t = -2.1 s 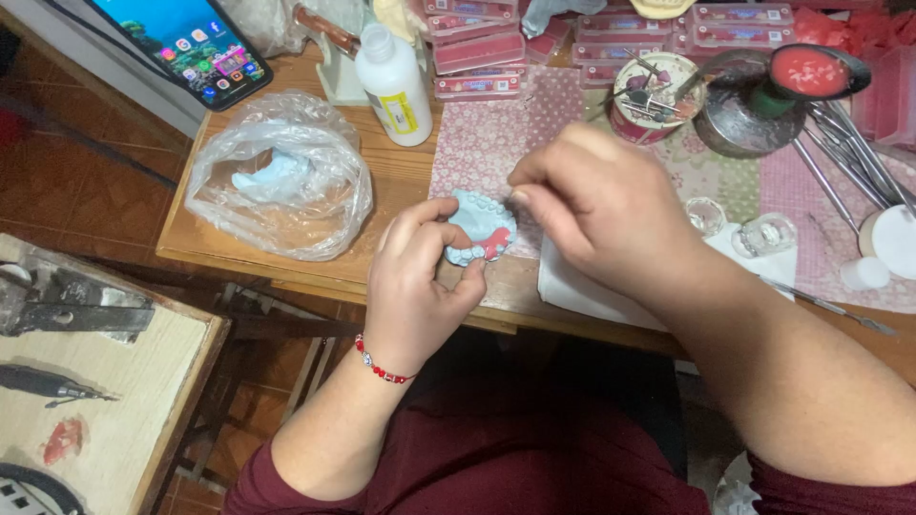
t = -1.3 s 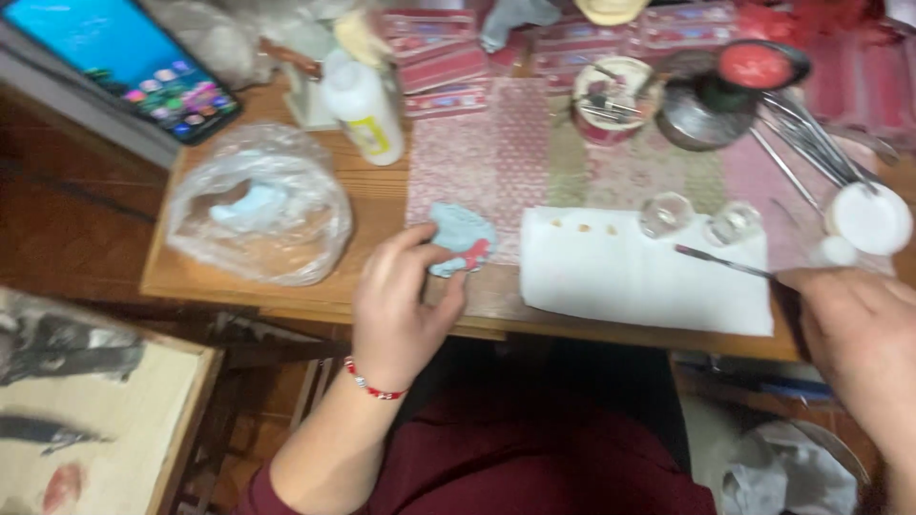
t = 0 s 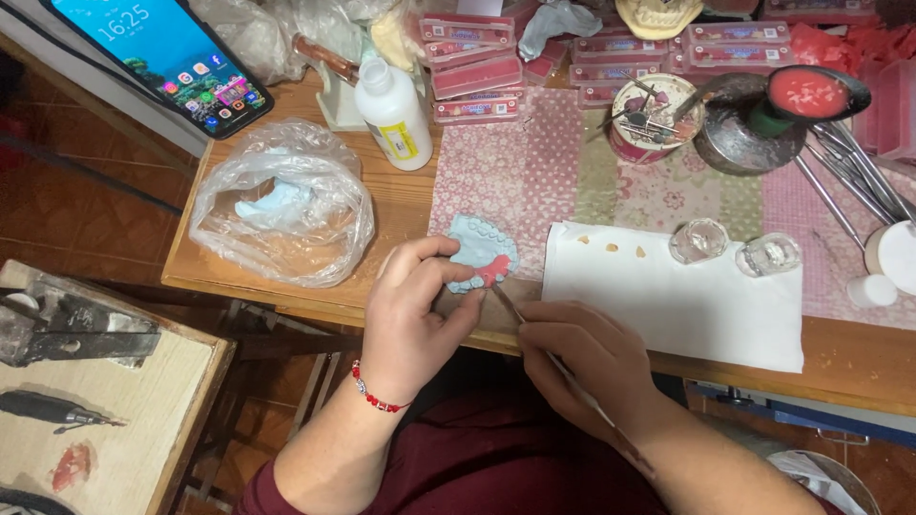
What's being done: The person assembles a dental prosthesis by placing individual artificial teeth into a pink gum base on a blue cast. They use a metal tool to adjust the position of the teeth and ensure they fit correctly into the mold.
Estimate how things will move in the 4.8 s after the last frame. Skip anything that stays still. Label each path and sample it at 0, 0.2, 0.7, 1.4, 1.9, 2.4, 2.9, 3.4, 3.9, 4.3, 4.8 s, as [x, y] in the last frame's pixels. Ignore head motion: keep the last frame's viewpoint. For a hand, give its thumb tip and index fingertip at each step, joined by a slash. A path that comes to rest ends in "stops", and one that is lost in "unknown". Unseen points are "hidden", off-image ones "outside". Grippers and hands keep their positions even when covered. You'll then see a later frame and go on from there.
metal dental spatula: [570, 378] [561, 378] [557, 374] [582, 366] [618, 367] [904, 314] [842, 351] [588, 335] [589, 333] [590, 332] [600, 327]
right hand: [523, 340]/[527, 329] [520, 346]/[519, 328] [519, 343]/[519, 327] [535, 325]/[541, 314] [570, 334]/[572, 323] [853, 283]/[842, 283] [773, 302]/[772, 293] [530, 311]/[521, 291] [532, 308]/[521, 291] [533, 309]/[523, 291] [543, 300]/[534, 284]

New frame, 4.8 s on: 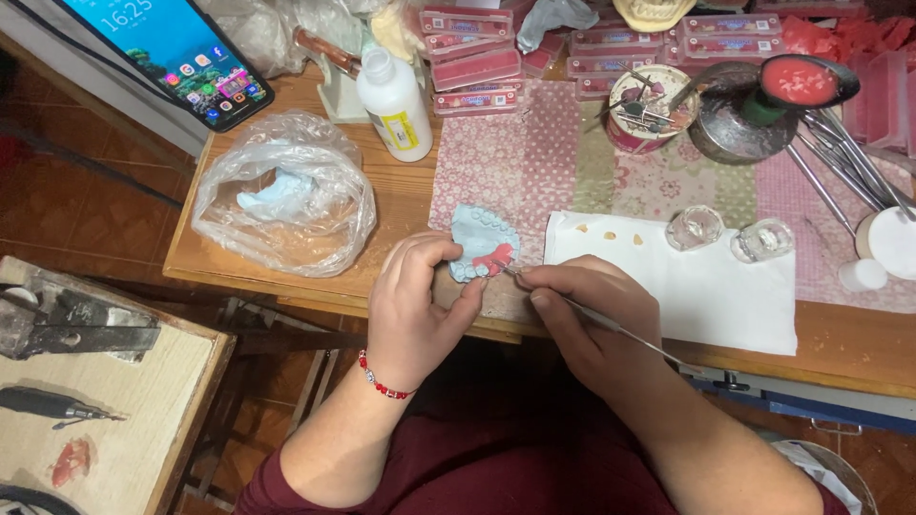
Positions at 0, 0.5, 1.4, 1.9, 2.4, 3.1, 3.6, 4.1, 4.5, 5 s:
metal dental spatula: [595, 316] [590, 321] [586, 339] [585, 335] [576, 324] [582, 311] [611, 297] stops
right hand: [539, 290]/[531, 274] [533, 296]/[526, 278] [520, 311]/[522, 286] [524, 308]/[524, 285] [538, 303]/[529, 294] [539, 295]/[531, 283] [550, 287]/[536, 277] [554, 278]/[538, 272] [555, 277]/[539, 271] [547, 279]/[532, 272]

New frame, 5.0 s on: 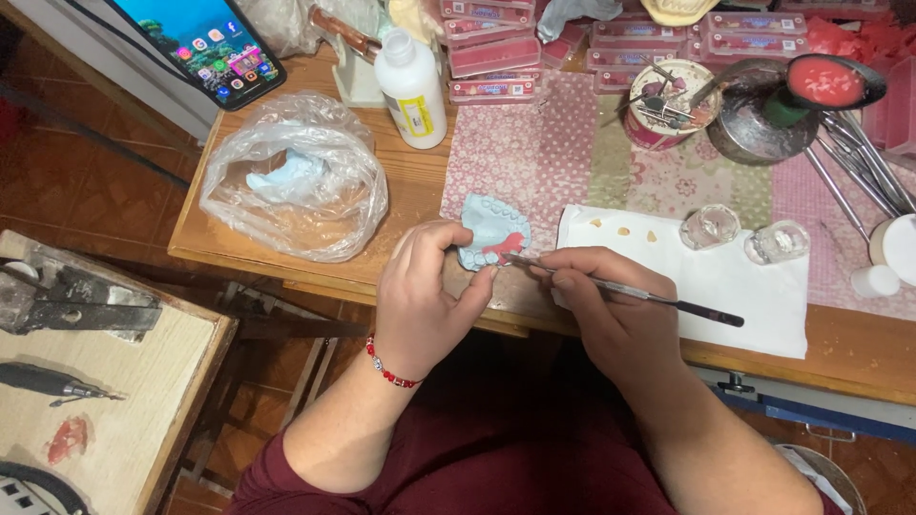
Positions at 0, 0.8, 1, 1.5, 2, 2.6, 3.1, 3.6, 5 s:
blue dental cast with pink gum base: [492, 232] [495, 230] [500, 230] [515, 232] stops
metal dental spatula: [623, 289] [869, 318] [786, 302] [759, 288] [780, 291] [783, 291] [786, 292] [807, 298] [787, 308]
left hand: [490, 267]/[462, 235] [489, 267]/[462, 228] [495, 269]/[467, 226] [567, 94]/[563, 96] [568, 87]/[561, 92] [565, 89]/[559, 96] [569, 99]/[562, 103] [588, 82]/[579, 79] [508, 272]/[501, 253]
right hand: [560, 274]/[545, 267] [794, 297]/[763, 292] [787, 302]/[797, 284] [773, 298]/[782, 279] [803, 305]/[808, 280] [807, 302]/[815, 280] [816, 301]/[820, 281] [848, 300]/[853, 285] [544, 263]/[535, 260]

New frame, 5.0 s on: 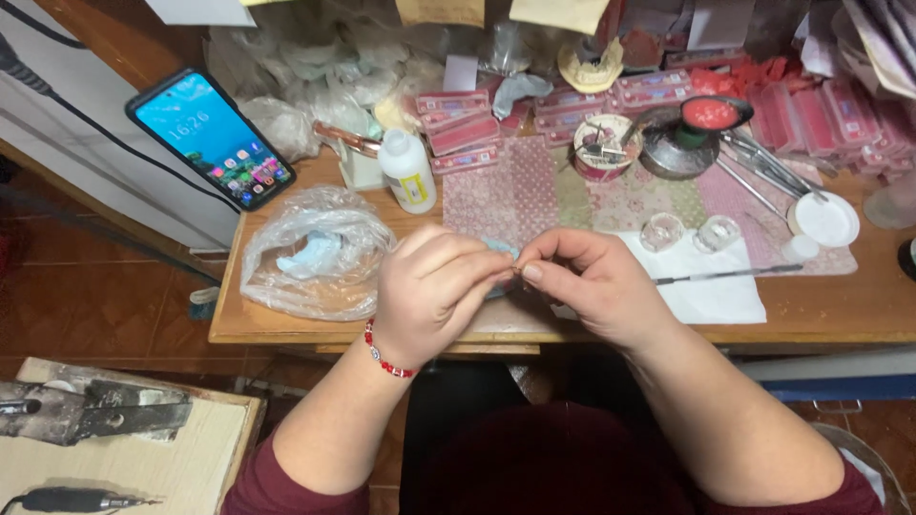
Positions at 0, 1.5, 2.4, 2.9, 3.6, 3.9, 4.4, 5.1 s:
blue dental cast with pink gum base: [499, 255] [491, 270] [492, 271] [492, 271] [490, 274] [491, 273] [492, 272] [497, 280]
left hand: [507, 275]/[501, 260] [497, 297]/[482, 279] [492, 298]/[483, 280] [491, 300]/[474, 284] [493, 302]/[470, 285] [493, 302]/[470, 283] [492, 300]/[466, 281] [500, 313]/[457, 294]
right hand: [531, 270]/[523, 271] [520, 297]/[526, 293] [518, 307]/[528, 304] [519, 305]/[527, 301] [518, 302]/[525, 301] [516, 302]/[525, 301] [530, 289]/[541, 285] [529, 320]/[523, 251]

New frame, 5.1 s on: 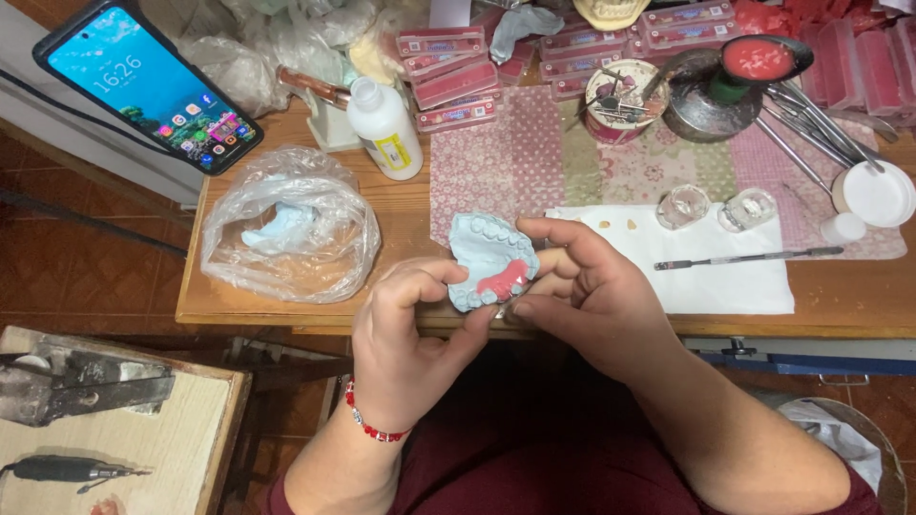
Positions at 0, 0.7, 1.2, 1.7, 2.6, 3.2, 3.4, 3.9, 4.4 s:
blue dental cast with pink gum base: [491, 260] [495, 263] [496, 263] [496, 266] [508, 292] [481, 268] [498, 261] [458, 246] [477, 217]
left hand: [489, 305]/[433, 289] [495, 308]/[437, 288] [493, 309]/[434, 288] [496, 310]/[437, 293] [468, 321]/[433, 230] [486, 290]/[468, 230] [479, 297]/[473, 234] [462, 283]/[470, 227] [485, 254]/[473, 196]
right hand: [525, 309]/[522, 228] [534, 297]/[524, 235] [528, 310]/[522, 234] [529, 309]/[523, 234] [544, 325]/[519, 239] [516, 330]/[513, 240] [538, 297]/[529, 237] [703, 197]/[713, 177] [734, 200]/[748, 203]

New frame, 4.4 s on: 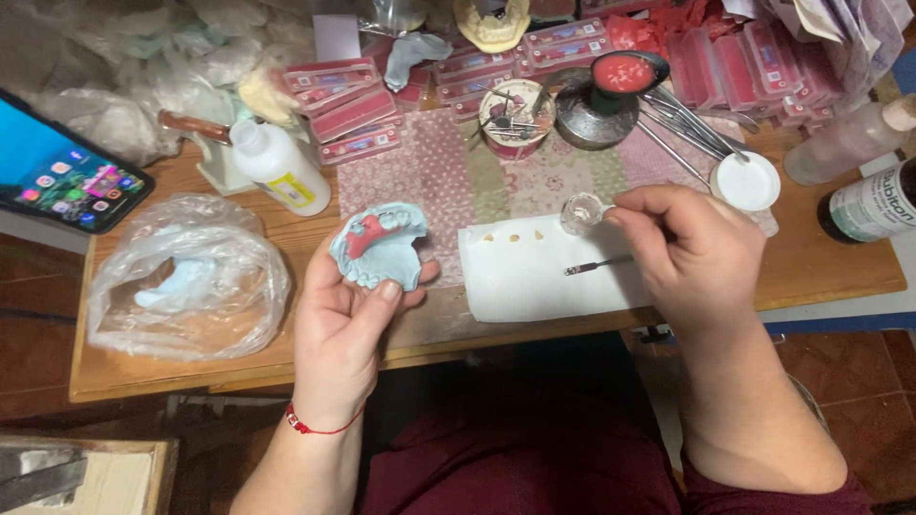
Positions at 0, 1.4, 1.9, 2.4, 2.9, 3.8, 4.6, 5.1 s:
blue dental cast with pink gum base: [381, 246] [417, 216] stops
small artificial tooth: [538, 235] [538, 235] [538, 235] hidden hidden [568, 220] [568, 218] [550, 227]
left hand: [392, 283]/[374, 225] [429, 256]/[404, 188] [432, 257]/[408, 188] [431, 256]/[408, 190] stops
right hand: [616, 206]/[628, 207] [529, 233]/[528, 232] [546, 206]/[551, 197] [553, 248]/[530, 237] [555, 230]/[545, 214] [578, 229]/[576, 205] [576, 230]/[585, 195] [548, 246]/[602, 184]

